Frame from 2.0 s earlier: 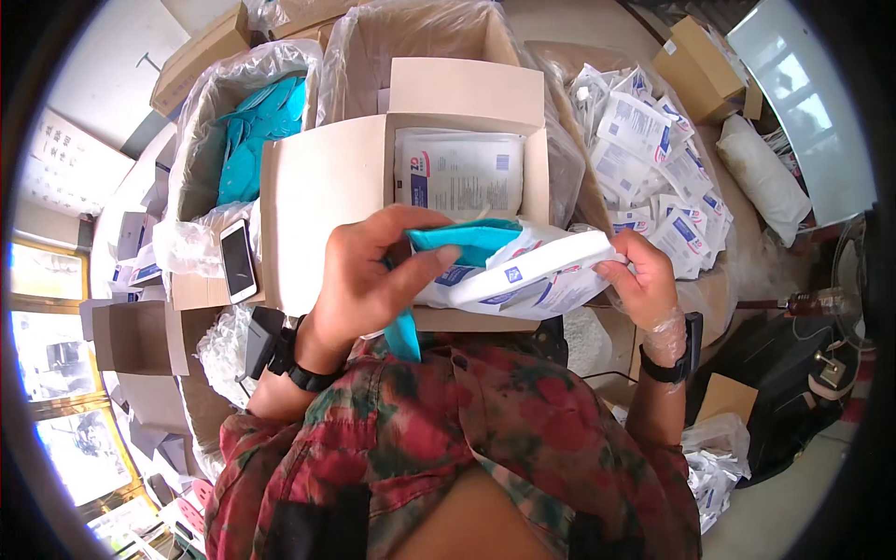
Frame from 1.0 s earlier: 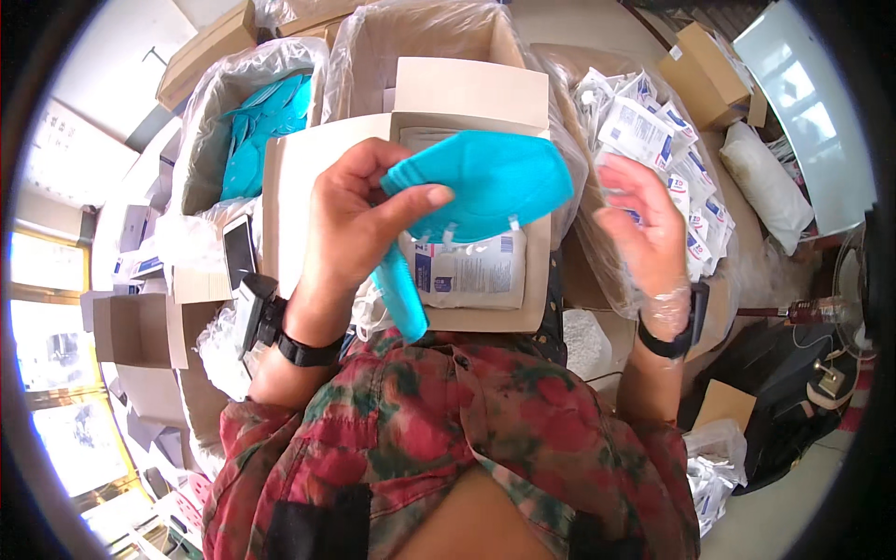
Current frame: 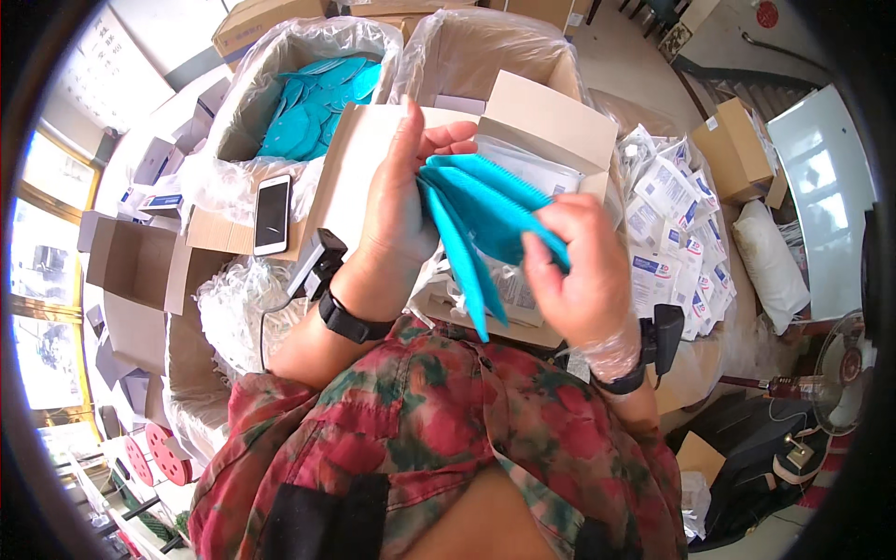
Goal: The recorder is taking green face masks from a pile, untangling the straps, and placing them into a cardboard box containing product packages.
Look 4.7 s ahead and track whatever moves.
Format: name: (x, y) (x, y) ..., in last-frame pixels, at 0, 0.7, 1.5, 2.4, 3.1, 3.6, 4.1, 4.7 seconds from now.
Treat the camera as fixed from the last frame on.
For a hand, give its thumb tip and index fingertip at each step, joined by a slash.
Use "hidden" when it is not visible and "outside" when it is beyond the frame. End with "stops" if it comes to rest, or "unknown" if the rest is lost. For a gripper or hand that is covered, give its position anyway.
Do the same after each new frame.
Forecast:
stack of teal face masks: (487, 217) (257, 241) (445, 304) (429, 252) (469, 312) (408, 249) (426, 322) (441, 246)
white printed mask pouch: (507, 283) (494, 276) (523, 271) (515, 248) (539, 272) (531, 255) (553, 291) (511, 267)
left hand: (402, 105)/(467, 131) (173, 121)/(195, 175) (500, 230)/(503, 221) (443, 142)/(447, 163) (528, 229)/(526, 233) (431, 151)/(429, 165) (484, 270)/(522, 229) (427, 238)/(422, 205)
right hand: (537, 239)/(542, 212) (496, 249)/(502, 231) (527, 251)/(535, 226) (583, 298)/(592, 286) (551, 247)/(560, 242) (596, 303)/(607, 283) (571, 229)/(565, 215) (561, 264)/(594, 191)

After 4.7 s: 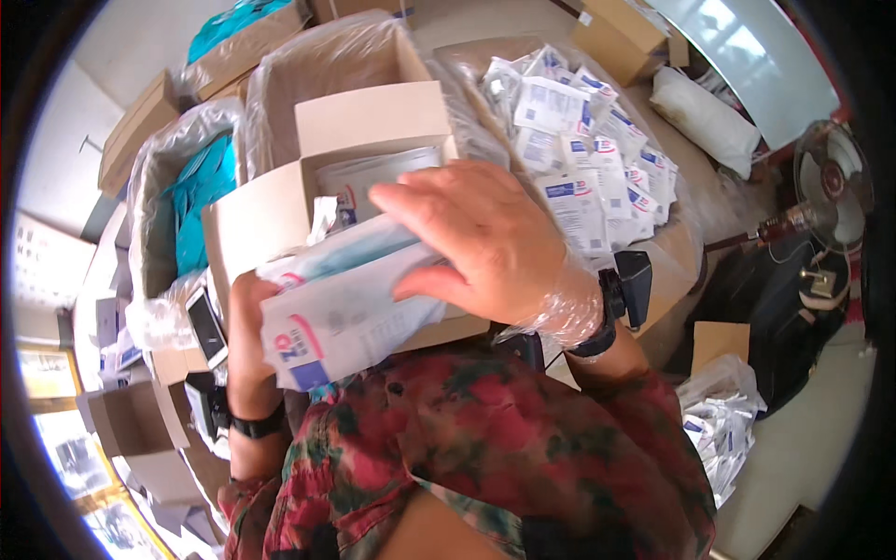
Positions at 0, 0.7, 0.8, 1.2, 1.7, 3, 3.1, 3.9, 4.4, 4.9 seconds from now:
stack of teal face masks: (308, 307) (296, 229) (305, 227) (375, 226) (301, 209) (333, 207) (339, 199) (313, 208) (220, 173) (180, 209)
white printed mask pouch: (357, 305) (665, 156) (650, 152) hidden hidden hidden hidden hidden hidden hidden
left hand: (297, 304)/(286, 272) (255, 253)/(248, 232) (266, 242)/(259, 224) (348, 243)/(338, 227) (266, 217)/(280, 215) (241, 156)/(267, 160) (247, 166)/(267, 148) (334, 268)/(345, 195) (199, 217)/(259, 177) (161, 290)/(234, 256)
right hand: (410, 272)/(385, 191) (680, 182)/(676, 177) (674, 172)/(672, 169) (609, 162)/(606, 145) (465, 222)/(465, 203) (370, 228)/(334, 139) (383, 213)/(350, 117) (389, 242)/(318, 95) (376, 275)/(355, 258) (384, 297)/(373, 283)

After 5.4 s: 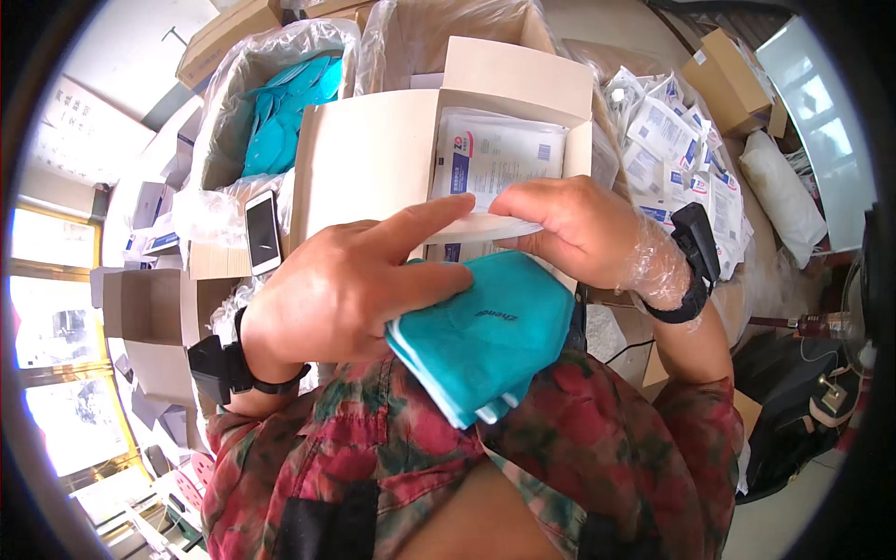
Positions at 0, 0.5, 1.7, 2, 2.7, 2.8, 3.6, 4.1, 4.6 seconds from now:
stack of teal face masks: (487, 333) (497, 315) (506, 323) (505, 323) (435, 342) (424, 341) (438, 323) (455, 340) (469, 338)
left hand: (421, 321)/(453, 280) (418, 305)/(447, 266) (429, 311)/(463, 270) (426, 310)/(457, 270) (394, 337)/(412, 280) (382, 339)/(397, 283) (394, 308)/(438, 290) (409, 319)/(460, 308) (421, 321)/(466, 304)
right hand: (517, 245)/(495, 219) (526, 236)/(510, 222) (533, 244)/(530, 232) (519, 254)/(526, 241) (603, 363)/(625, 351) (622, 378)/(641, 362) (548, 185)/(527, 208) (477, 264)/(486, 248) (496, 299)/(500, 281)

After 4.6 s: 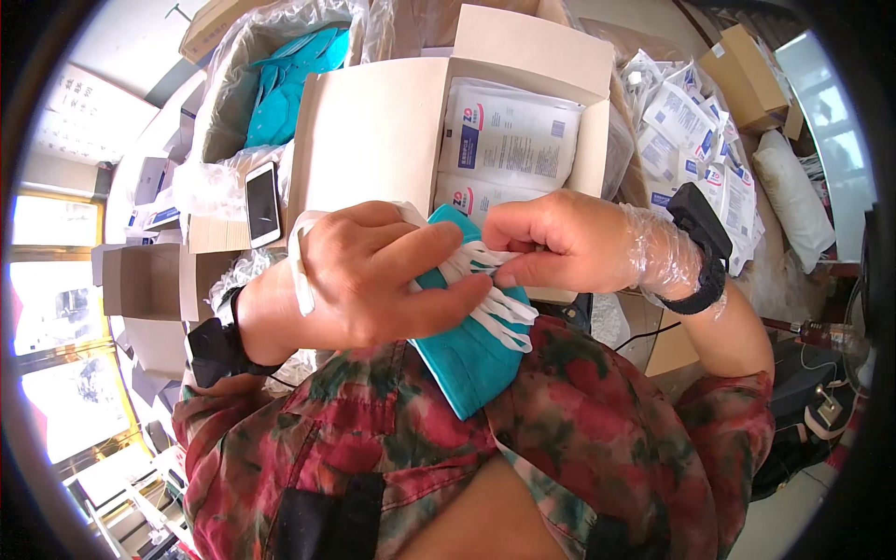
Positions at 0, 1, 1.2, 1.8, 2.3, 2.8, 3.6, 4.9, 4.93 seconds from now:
stack of teal face masks: (473, 322) (474, 319) (468, 311) (427, 284) (329, 239) (257, 144) (391, 46) (478, 307) (492, 307)
bunch of white elastic straps: hidden hidden hidden (528, 274) (519, 287) (500, 217) (562, 161) (557, 239) (557, 242)
left hand: (422, 301)/(472, 285) (422, 298)/(472, 281) (420, 293)/(469, 275) (380, 274)/(385, 215) (281, 229)/(270, 191) (220, 167)/(221, 136) (202, 54)/outside (403, 293)/(443, 209) (406, 301)/(457, 215)
right hand: (504, 281)/(508, 261) (490, 251)/(497, 257) (510, 247)/(516, 246) (577, 308)/(591, 309) (679, 368)/(683, 365) (721, 338)/(725, 341) (568, 114)/(526, 147) (534, 257)/(512, 251) (538, 260)/(517, 254)

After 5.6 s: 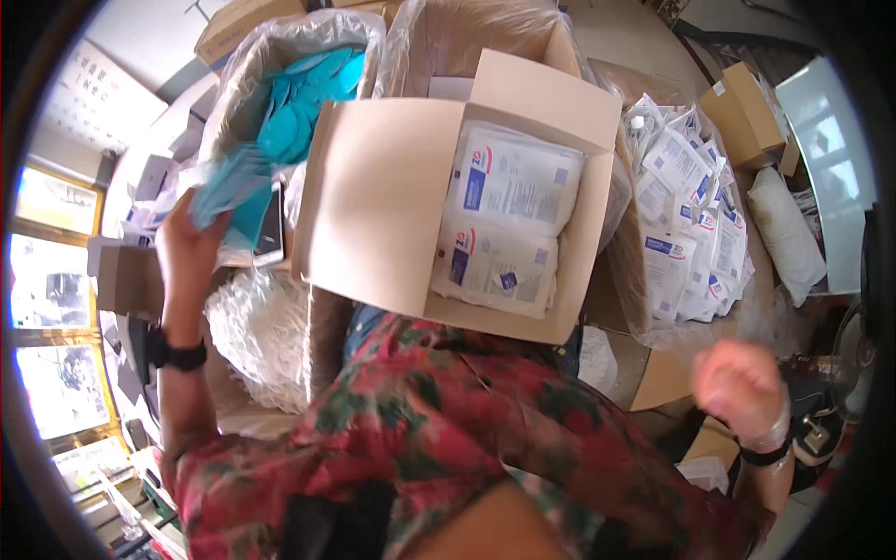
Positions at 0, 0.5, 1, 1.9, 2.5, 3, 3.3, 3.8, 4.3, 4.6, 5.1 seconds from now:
stack of teal face masks: (235, 189) (373, 124) (406, 81) (395, 241) (407, 180) (460, 208) (499, 236) (621, 156) (572, 160) (554, 170) (507, 186)
bunch of white elastic straps: (564, 261) (565, 240) (471, 289) (546, 326) hidden hidden hidden hidden hidden hidden hidden
bunch of white elastic straps: hidden hidden hidden hidden hidden hidden hidden (476, 183) (495, 230) (509, 268) (574, 226)
left hand: (222, 213)/(217, 195) (289, 94)/(327, 83) (318, 55)/(364, 68) (341, 218)/(357, 185) (394, 187)/(382, 137) (442, 226)/(441, 186) (481, 250)/(476, 194) (440, 209)/(442, 186) (503, 220)/(567, 188) (463, 197)/(519, 154) (450, 213)/(466, 173)
right hand: (709, 382)/(701, 392) (580, 190)/(556, 228) (470, 266)/(449, 310) (591, 365)/(599, 398) (610, 368)/(605, 361) (636, 326)/(622, 325) (562, 286)/(582, 186) (676, 174)/(675, 127) (609, 132)/(582, 103) (615, 155)/(562, 150) (596, 245)/(572, 251)

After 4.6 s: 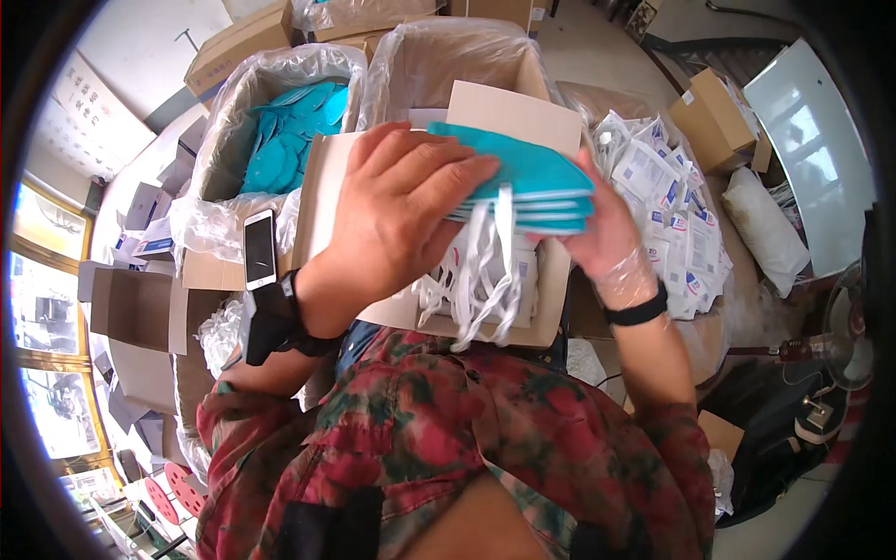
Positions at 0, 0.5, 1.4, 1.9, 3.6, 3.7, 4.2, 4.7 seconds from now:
stack of teal face masks: (521, 179) (482, 198) (486, 362) (366, 209) (433, 160) (436, 158) (468, 175) (474, 337)
bunch of white elastic straps: (487, 269) (541, 224) (526, 413) (670, 261) (582, 253) (572, 238) (494, 305) (514, 365)
left hand: (443, 208)/(489, 166) (433, 225)/(445, 189) (431, 403)/(421, 392) (325, 269)/(314, 241) (386, 228)/(372, 198) (390, 223)/(380, 194) (428, 227)/(426, 197) (426, 380)/(433, 359)
right hand: (575, 161)/(528, 163) (562, 239)/(541, 246) (556, 426)/(597, 407) (664, 263)/(656, 260) (614, 226)/(602, 215) (602, 213)/(588, 201) (490, 319)/(467, 306) (525, 377)/(548, 363)

